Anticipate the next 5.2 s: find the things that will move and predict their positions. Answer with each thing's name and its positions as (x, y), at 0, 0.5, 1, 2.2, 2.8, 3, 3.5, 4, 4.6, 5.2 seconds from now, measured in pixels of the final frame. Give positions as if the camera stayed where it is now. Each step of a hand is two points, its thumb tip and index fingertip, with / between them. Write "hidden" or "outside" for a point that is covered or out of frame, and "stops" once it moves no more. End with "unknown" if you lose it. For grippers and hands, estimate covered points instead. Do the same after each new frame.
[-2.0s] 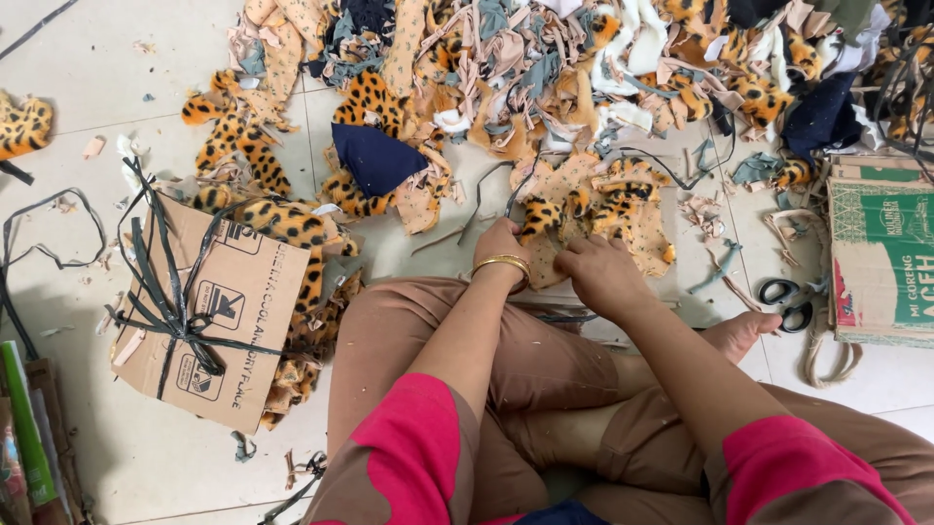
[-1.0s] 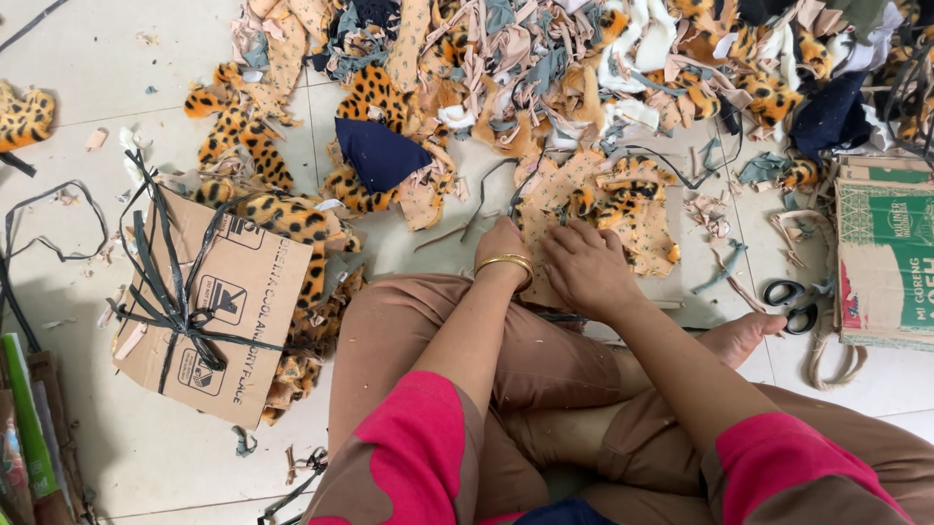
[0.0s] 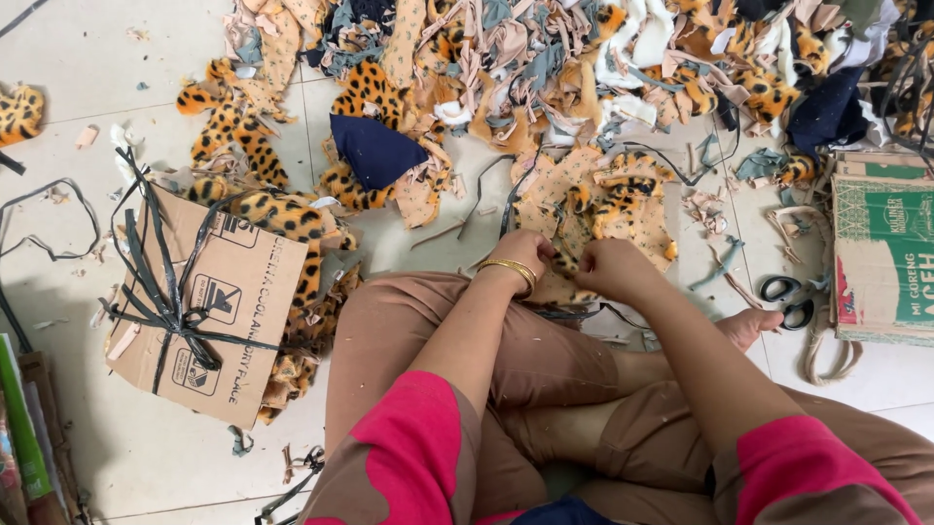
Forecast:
leopard-print fur scrap: (568, 260) (574, 267) (565, 253) (560, 252) (572, 248) (565, 249) (557, 248) (516, 248) stops
leopard-print scrap with tan backing: (419, 193) (419, 193) (419, 193) (419, 193) (419, 193) (419, 193) (419, 193) (419, 193) (412, 168) (576, 231)
left hand: (541, 265)/(553, 256) (558, 285)/(551, 279) (556, 276)/(553, 269) (568, 286)/(558, 278) (558, 271)/(556, 240) (556, 281)/(557, 235) (559, 267)/(559, 235) (464, 187)/(441, 183) (415, 173)/(411, 197) (548, 189)/(541, 178)
right hand: (575, 284)/(589, 283) (589, 268)/(583, 251) (580, 259)/(586, 247) (564, 254)/(550, 235) (603, 240)/(599, 218) (592, 257)/(588, 217) (585, 251)/(591, 241) (492, 203)/(481, 192) (441, 197)/(430, 194) (602, 250)/(602, 228)

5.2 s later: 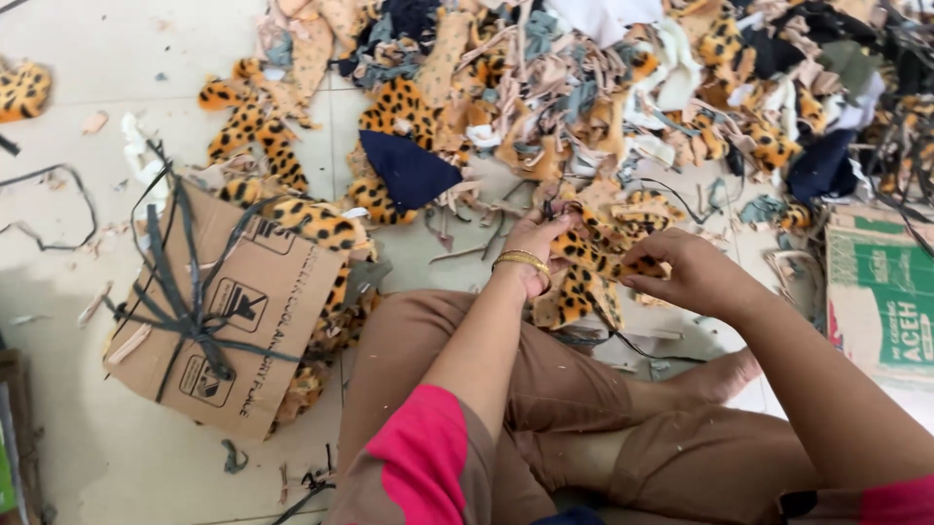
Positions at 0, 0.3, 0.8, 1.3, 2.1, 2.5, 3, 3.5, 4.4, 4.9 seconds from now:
leopard-print scrap with tan backing: (595, 260) (624, 290) (637, 286) (623, 303) (631, 312) (606, 306) (624, 313) (626, 307) (623, 315) (623, 315)
small orange spotted fur scrap: hidden hidden (602, 240) (602, 240) (602, 240) (602, 240) (602, 240) (602, 240) (641, 250) (649, 270)
left hand: (569, 217)/(561, 205) (614, 279)/(631, 251) (620, 321)/(616, 274) (590, 299)/(596, 297) (616, 309)/(594, 297) (586, 303)/(585, 285) (597, 300)/(593, 291) (603, 289)/(603, 274) (592, 309)/(598, 303) (594, 308)/(598, 304)
right hand: (627, 281)/(627, 259) (681, 296)/(670, 293) (691, 288)/(678, 269) (674, 311)/(667, 316) (673, 307)/(668, 299) (628, 326)/(636, 312) (661, 310)/(664, 293) (669, 296)/(671, 284) (665, 252)/(655, 231) (674, 279)/(665, 267)

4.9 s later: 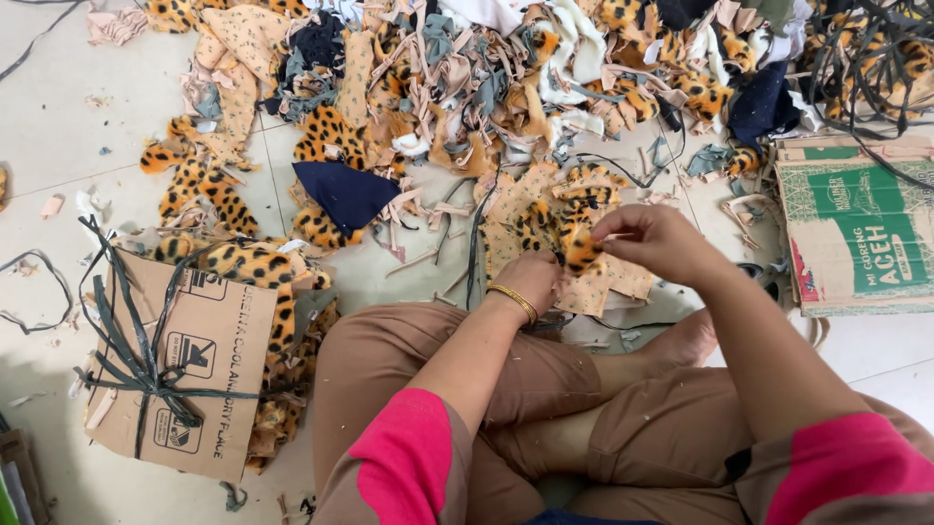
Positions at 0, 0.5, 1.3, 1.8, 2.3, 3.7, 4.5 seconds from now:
small orange spotted fur scrap: (579, 245) (569, 258) (560, 261) stops
small tan fur scrap: (562, 131) (562, 131) (562, 131) (529, 98) (554, 216) (492, 201) (488, 195)
left hand: (557, 290)/(561, 285) (553, 265)/(549, 240) (525, 226)/(516, 205) (524, 221)/(513, 195) (555, 224)/(554, 212) (509, 228)/(470, 198) (500, 208)/(461, 186)
right hand: (606, 249)/(595, 240) (591, 252)/(574, 246) (546, 185)/(538, 162) (549, 141)/(551, 121) (576, 236)/(566, 196) (506, 186)/(489, 186) (482, 150)/(480, 143)

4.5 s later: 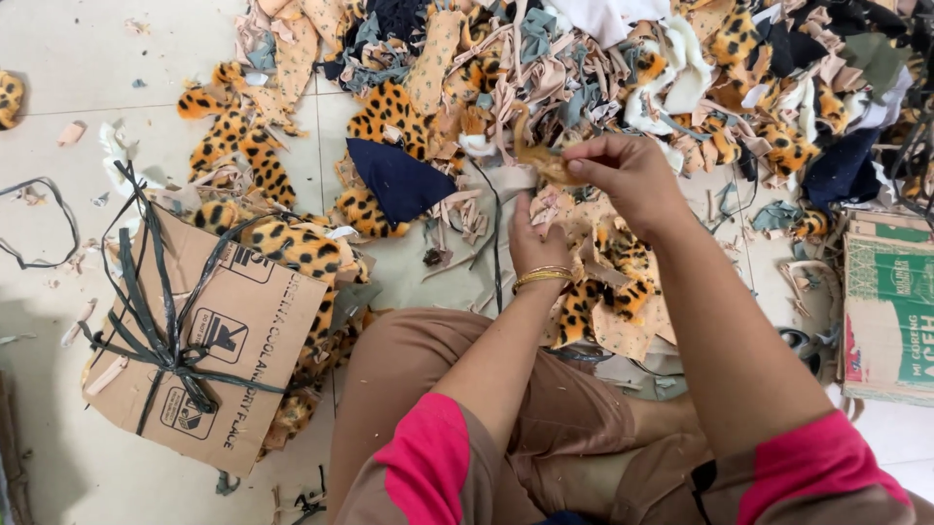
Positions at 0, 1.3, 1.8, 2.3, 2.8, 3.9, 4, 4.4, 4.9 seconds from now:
golden-brown fur scrap with strips: (543, 157) (658, 253) (637, 257) (626, 248) (615, 241) hidden hidden hidden (632, 261)
dark-spotted orange fur scrap: hidden (601, 155) (601, 155) (601, 155) (601, 155) (616, 213) (597, 232) (592, 230) (572, 223)
left hand: (558, 226)/(521, 196) (624, 253)/(603, 199) (617, 281)/(609, 226) (609, 261)/(615, 226) (588, 253)/(587, 231) (562, 199)/(575, 212) (581, 208)/(583, 216) (601, 225)/(589, 223) (578, 201)/(559, 240)
right hand: (572, 170)/(570, 161) (689, 267)/(690, 241) (682, 292)/(670, 249) (637, 275)/(633, 239) (642, 272)/(629, 233) (641, 233)/(633, 229) (631, 276)/(623, 272) (602, 271)/(623, 240) (696, 260)/(689, 250)

